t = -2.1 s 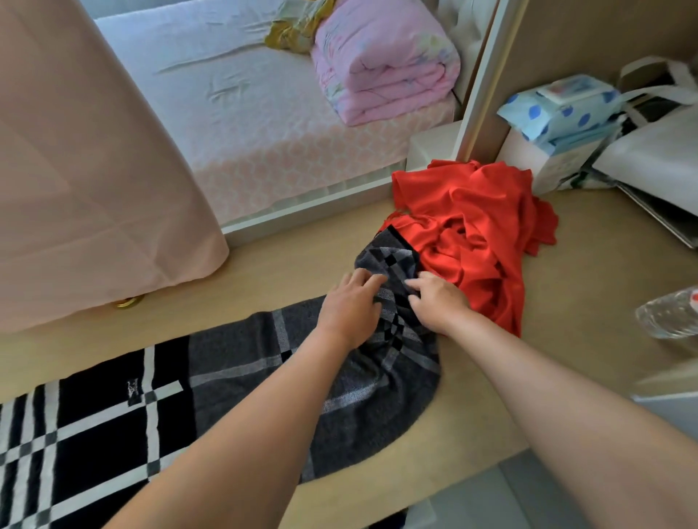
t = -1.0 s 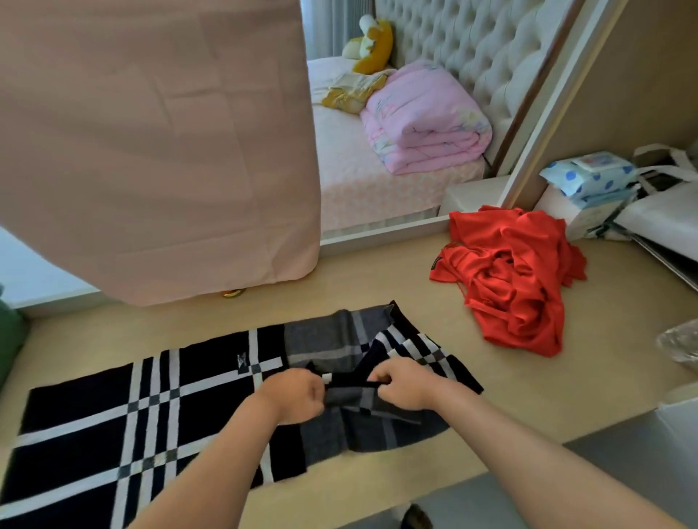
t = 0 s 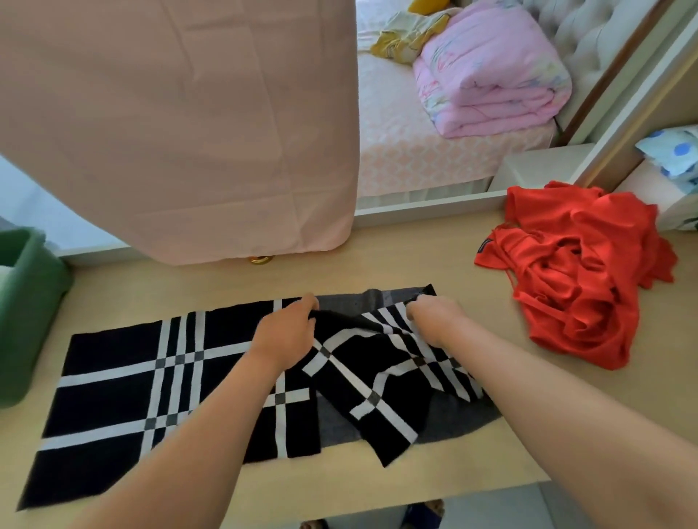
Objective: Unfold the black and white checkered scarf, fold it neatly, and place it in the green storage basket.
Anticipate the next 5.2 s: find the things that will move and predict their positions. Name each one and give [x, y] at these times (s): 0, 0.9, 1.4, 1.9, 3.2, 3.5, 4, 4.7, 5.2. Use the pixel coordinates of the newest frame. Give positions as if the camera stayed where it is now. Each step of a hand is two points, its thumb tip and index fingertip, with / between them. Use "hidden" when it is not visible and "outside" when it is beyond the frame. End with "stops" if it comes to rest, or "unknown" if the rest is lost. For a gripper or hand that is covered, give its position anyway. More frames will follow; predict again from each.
black and white checkered scarf: [278, 384] [271, 380] [252, 376] [243, 381] [277, 380] [284, 381] [282, 387] [287, 385] [313, 367]
left hand: [313, 314]/[315, 311] [272, 314]/[276, 303] [344, 392]/[325, 372] [296, 383]/[315, 381] [368, 408]/[357, 378] [383, 438]/[381, 413] [356, 424]/[367, 414] [421, 389]/[430, 385] [493, 314]/[483, 305]
right hand: [431, 318]/[415, 313] [425, 281]/[424, 281] [371, 359]/[366, 351] [431, 396]/[402, 348] [469, 402]/[459, 367] [468, 440]/[466, 415] [467, 427]/[470, 428] [518, 402]/[528, 407] [506, 390]/[522, 400]

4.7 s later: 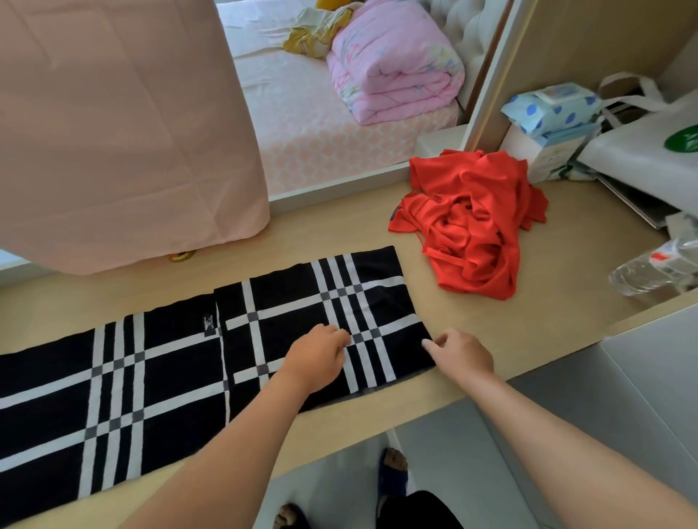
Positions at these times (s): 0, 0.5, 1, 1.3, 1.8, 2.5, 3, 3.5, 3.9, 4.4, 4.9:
black and white checkered scarf: [213, 365] [236, 343] [254, 333] [249, 339] [234, 347] [167, 385] [163, 386] [175, 377] [180, 375] [160, 376] [155, 378]
left hand: [341, 343]/[350, 340] [401, 269]/[394, 263] [396, 244]/[396, 248] [381, 294]/[374, 269] [363, 279]/[357, 269] [188, 363]/[180, 347] [185, 317]/[185, 313] [193, 302]/[192, 289] [179, 296]/[180, 291] [209, 337]/[214, 325] [218, 379]/[208, 356]
right hand: [428, 339]/[438, 342] [417, 331]/[433, 338] [432, 311]/[437, 305] [422, 312]/[412, 294] [382, 295]/[376, 289] [242, 364]/[237, 344] [221, 395]/[226, 399] [266, 278]/[260, 274] [269, 262]/[276, 260] [278, 297]/[264, 291] [266, 370]/[260, 334]

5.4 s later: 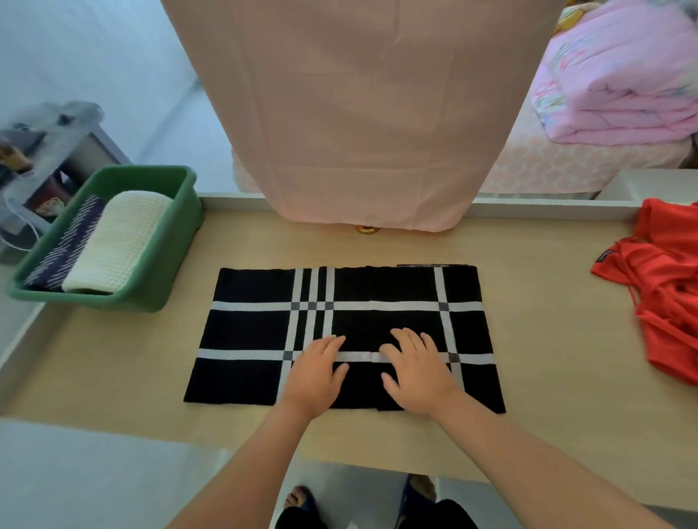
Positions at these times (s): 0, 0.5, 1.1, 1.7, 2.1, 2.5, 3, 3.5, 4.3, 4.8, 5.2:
black and white checkered scarf: [347, 333] [337, 338] [349, 344] [421, 341] [423, 339] [423, 340] [422, 339] [422, 339] [429, 331] stops
left hand: [349, 361]/[344, 331] [209, 366]/[195, 353] [298, 333]/[303, 291] [397, 342]/[407, 321] [408, 383]/[405, 342] [399, 307]/[402, 288] [412, 311]/[403, 276] [410, 294]/[401, 258] [390, 283]/[385, 276] [421, 293]/[429, 271] [426, 317]/[429, 288]
right hand: [384, 373]/[384, 350] [259, 393]/[246, 364] [291, 293]/[292, 300] [490, 335]/[478, 318] [499, 380]/[494, 343] [453, 301]/[459, 288] [485, 286]/[486, 287] [461, 264]/[463, 263] [488, 286]/[485, 272] [456, 291]/[453, 267] [449, 322]/[458, 295]

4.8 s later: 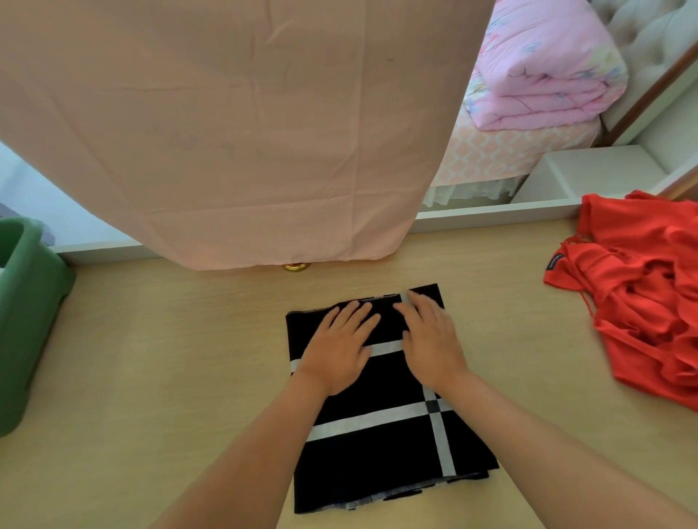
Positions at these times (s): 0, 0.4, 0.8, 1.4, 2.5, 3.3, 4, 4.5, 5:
black and white checkered scarf: [384, 395] [382, 398] [377, 398] [336, 439] [332, 444] [332, 418] [329, 421] [324, 419] [314, 430]
left hand: [368, 344]/[374, 313] [378, 376]/[377, 337] [359, 428]/[352, 378] [327, 501]/[326, 446] [268, 399]/[275, 391] [324, 418]/[324, 384] [293, 503]/[289, 431] [263, 421]/[263, 401] [236, 427]/[272, 404]
right hand: [408, 333]/[401, 303] [405, 376]/[411, 337] [432, 425]/[430, 378] [405, 441]/[382, 390] [401, 404]/[388, 396] [354, 413]/[344, 394] [384, 472]/[370, 405] [385, 410]/[385, 392] [371, 470]/[342, 436]

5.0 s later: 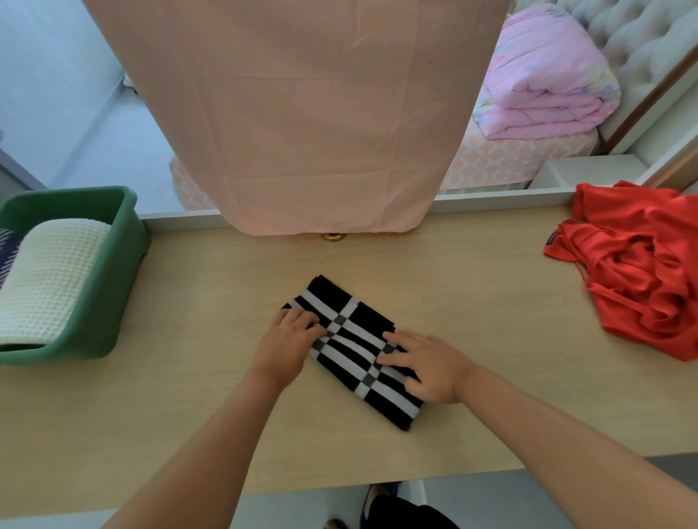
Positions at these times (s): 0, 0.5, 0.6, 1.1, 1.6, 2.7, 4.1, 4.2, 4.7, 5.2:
black and white checkered scarf: [357, 351] [343, 366] [343, 366] [346, 348] [332, 330] [316, 360] [236, 360] [237, 360] [238, 354] [161, 251]
left hand: [294, 348]/[322, 333] [334, 409]/[337, 373] [314, 416]/[326, 384] [327, 398]/[332, 379] [296, 324]/[270, 305] [291, 340]/[281, 340] [172, 369]/[158, 364] [176, 371]/[152, 345] [184, 351]/[173, 338] [37, 233]/[40, 210]
right hand: [404, 378]/[379, 359] [385, 448]/[358, 383] [389, 436]/[357, 381] [371, 383]/[361, 371] [353, 319]/[358, 300] [307, 328]/[293, 303] [205, 380]/[193, 337] [211, 383]/[198, 342] [205, 391]/[200, 325] [129, 272]/[102, 233]

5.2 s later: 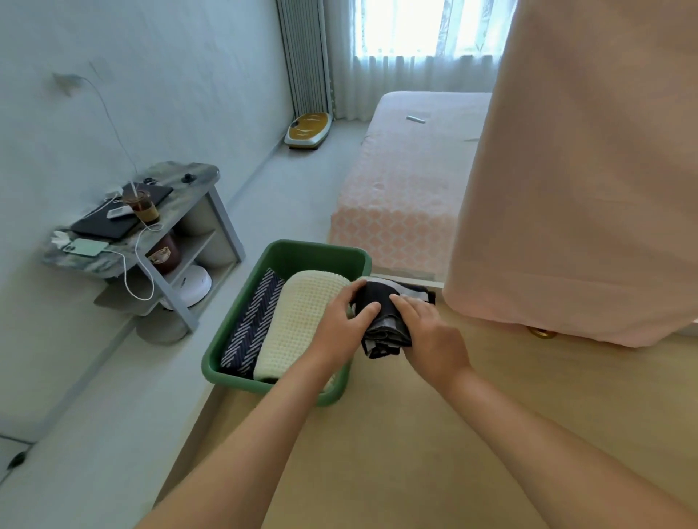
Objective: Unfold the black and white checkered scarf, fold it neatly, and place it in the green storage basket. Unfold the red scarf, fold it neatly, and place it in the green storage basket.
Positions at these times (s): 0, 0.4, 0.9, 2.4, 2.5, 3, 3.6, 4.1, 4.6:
black and white checkered scarf: [387, 314] [321, 284] [331, 279] [306, 266] [306, 266] [306, 266] hidden hidden hidden
left hand: [376, 303]/[370, 280] [295, 275]/[294, 259] [297, 277]/[308, 248] [381, 250]/[383, 248] [430, 261]/[432, 259] outside outside outside outside
right hand: [407, 344]/[395, 303] [324, 296]/[311, 263] [335, 280]/[320, 246] [393, 262]/[398, 249] [444, 274]/[444, 266] outside outside outside outside

